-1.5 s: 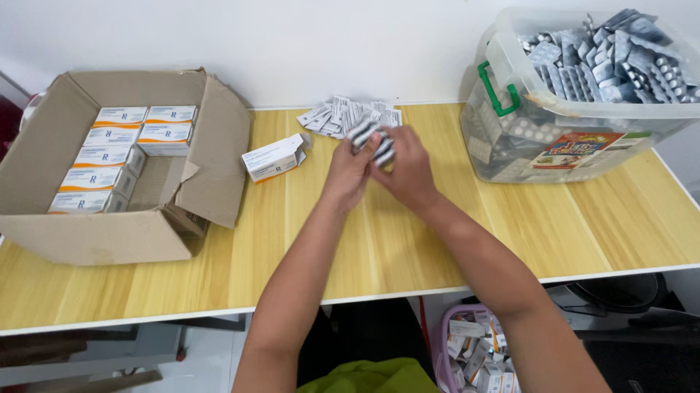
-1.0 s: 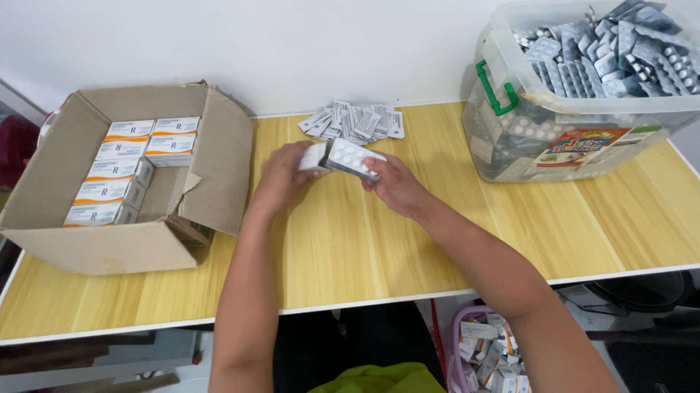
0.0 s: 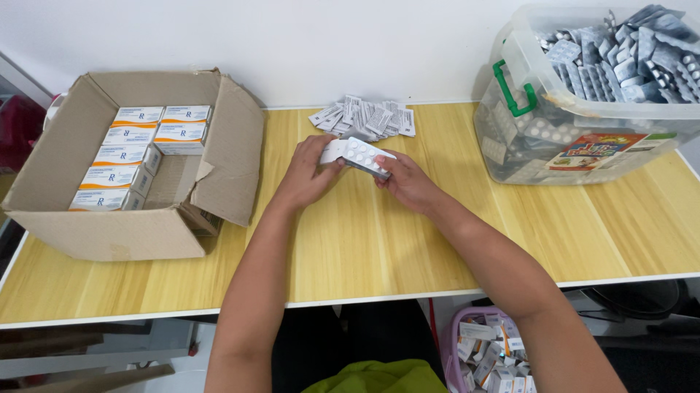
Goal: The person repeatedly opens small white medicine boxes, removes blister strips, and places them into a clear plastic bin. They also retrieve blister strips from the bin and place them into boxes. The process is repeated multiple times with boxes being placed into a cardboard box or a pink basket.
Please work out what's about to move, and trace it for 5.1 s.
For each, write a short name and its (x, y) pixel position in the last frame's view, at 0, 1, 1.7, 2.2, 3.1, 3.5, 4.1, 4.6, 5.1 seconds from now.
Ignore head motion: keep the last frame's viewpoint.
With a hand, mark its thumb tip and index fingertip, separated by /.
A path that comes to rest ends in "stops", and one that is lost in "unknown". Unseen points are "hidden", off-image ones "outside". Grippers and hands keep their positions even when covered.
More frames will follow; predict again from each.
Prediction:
white and orange medicine box: (331, 152) (336, 155) (356, 163) (366, 167) (371, 162) (370, 165) (364, 170) (364, 161) (366, 163)
stack of silver blister strips: (367, 157) (367, 165) (384, 163) (382, 160) (377, 154) (371, 159) (368, 163) stops
left hand: (342, 163)/(333, 139) (345, 159)/(336, 144) (368, 177)/(352, 148) (376, 172)/(363, 151) (371, 181)/(360, 150) (368, 188)/(356, 165) (368, 179)/(361, 151) (362, 177)/(364, 141) (360, 170)/(361, 144)
right hand: (379, 156)/(369, 161) (377, 159)/(374, 168) (374, 157)/(378, 156) (377, 167)/(364, 149) (371, 181)/(372, 158) (370, 187)/(374, 168) (381, 177)/(379, 152) (381, 158)/(383, 147) (380, 162)/(382, 153)

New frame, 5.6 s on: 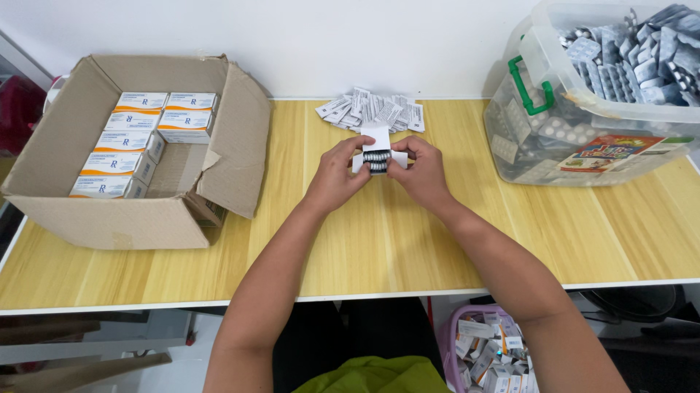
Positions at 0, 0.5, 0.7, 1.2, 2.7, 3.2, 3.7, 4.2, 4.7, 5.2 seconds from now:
white and orange medicine box: (376, 158) (376, 158) (376, 159) (377, 158) (379, 163) (379, 165) (379, 162) (281, 79) (183, 138) (187, 141)
left hand: (369, 166)/(372, 140) (368, 166)/(371, 142) (367, 166)/(370, 141) (369, 167)/(372, 141) (377, 165)/(367, 144) (379, 165)/(365, 145) (377, 164)/(363, 149) (276, 108)/(259, 65) (171, 151)/(184, 135) (183, 161)/(170, 158)
right hand: (387, 160)/(390, 152) (386, 161)/(390, 153) (385, 161)/(391, 153) (384, 162)/(392, 152) (392, 148)/(387, 140) (392, 155)/(389, 149) (385, 167)/(384, 157) (386, 153)/(389, 130) (372, 170)/(371, 152) (369, 180)/(368, 168)

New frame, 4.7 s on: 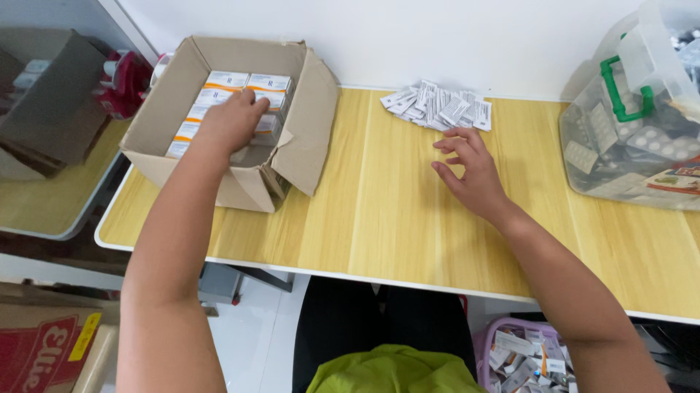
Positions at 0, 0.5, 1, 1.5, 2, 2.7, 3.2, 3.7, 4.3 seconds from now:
white and orange medicine box: hidden hidden hidden hidden (444, 172) (448, 178) (423, 153) (418, 156) (399, 144)
left hand: (247, 130)/(259, 115) (255, 140)/(244, 136) (287, 121)/(289, 94) (437, 215)/(440, 192) (415, 214)/(415, 193) (426, 198)/(436, 153) (404, 169)/(409, 149) (401, 171)/(421, 161) (401, 160)/(421, 131)
right hand: (434, 164)/(435, 147) (429, 175)/(430, 162) (413, 133)/(416, 116) (470, 158)/(473, 149) (438, 197)/(442, 171) (470, 200)/(492, 172) (433, 187)/(430, 178) (432, 180)/(434, 177) (449, 139)/(451, 131)

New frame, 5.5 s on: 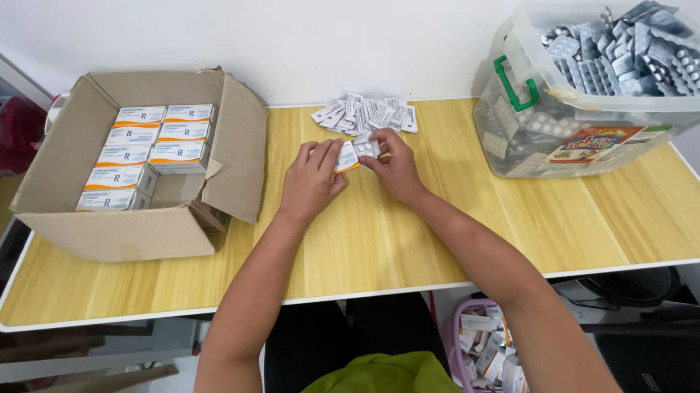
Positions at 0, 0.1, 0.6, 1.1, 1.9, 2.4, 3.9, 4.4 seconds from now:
white and orange medicine box: (340, 157) (341, 157) (312, 147) (321, 148) (320, 150) (326, 152) (294, 147) (294, 147)
single blister strip of white pills: (367, 147) (366, 149) (371, 172) (371, 172) (371, 172) (371, 172) (366, 158) (374, 175)
folded paper leaflet: hidden hidden hidden (397, 114) (365, 142) (356, 153) hidden hidden
stack of silver blister strips: hidden hidden hidden hidden hidden hidden (587, 76) (622, 20)
left hand: (334, 174)/(340, 139) (333, 174)/(338, 140) (316, 165)/(318, 133) (317, 170)/(330, 138) (332, 166)/(344, 147) (338, 168)/(347, 151) (366, 145)/(375, 138) (364, 144)/(380, 144)
right hand: (362, 159)/(372, 144) (363, 162)/(366, 145) (390, 147)/(395, 136) (391, 130)/(390, 122) (369, 142)/(376, 143) (358, 155)/(365, 159) (560, 96)/(588, 61) (601, 26)/outside

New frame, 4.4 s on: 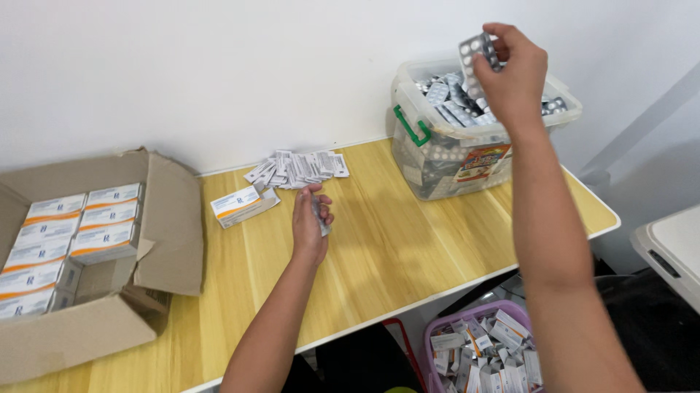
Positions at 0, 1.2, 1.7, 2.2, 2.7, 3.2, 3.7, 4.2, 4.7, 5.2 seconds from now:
stack of silver blister strips: (478, 63) (312, 210) (309, 209) (320, 201) (314, 198) (311, 199) (328, 209) (331, 210) (327, 205) (299, 194)
left hand: (304, 189)/(318, 186) (308, 189)/(308, 190) (305, 188)/(305, 188) (303, 180)/(319, 174) (313, 183)/(325, 176) (323, 187)/(321, 183) (314, 185)/(338, 188) (322, 187)/(339, 190) (333, 197)/(333, 193) (309, 184)/(301, 180)
right hand: (465, 69)/(472, 42) (471, 94)/(480, 85) (488, 52)/(487, 55) (424, 91)/(426, 93) (329, 216)/(325, 216) (326, 236)/(319, 182) (326, 239)/(314, 179) (329, 239)/(314, 180) (335, 239)/(320, 168) (313, 200)/(311, 192)

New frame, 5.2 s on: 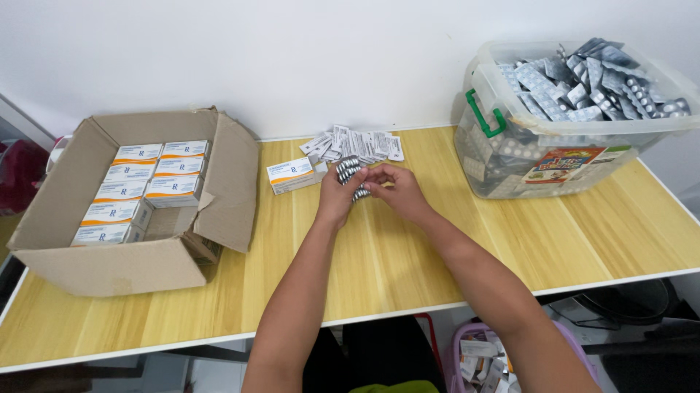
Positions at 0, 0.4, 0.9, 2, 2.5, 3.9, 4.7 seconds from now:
stack of silver blister strips: (352, 178) (354, 185) (360, 184) (367, 184) (365, 193) (361, 178) (358, 178)
left hand: (363, 170)/(356, 164) (365, 175)/(361, 171) (370, 174)/(365, 168) (380, 181)/(371, 171) (375, 178)/(377, 177) (364, 169)/(361, 162) (366, 168)/(362, 163)
right hand: (365, 186)/(364, 178) (513, 107)/(519, 96) (558, 75)/(577, 74) (386, 166)/(368, 161) (367, 227)/(361, 162) (379, 175)/(377, 170) (373, 185)/(374, 172)

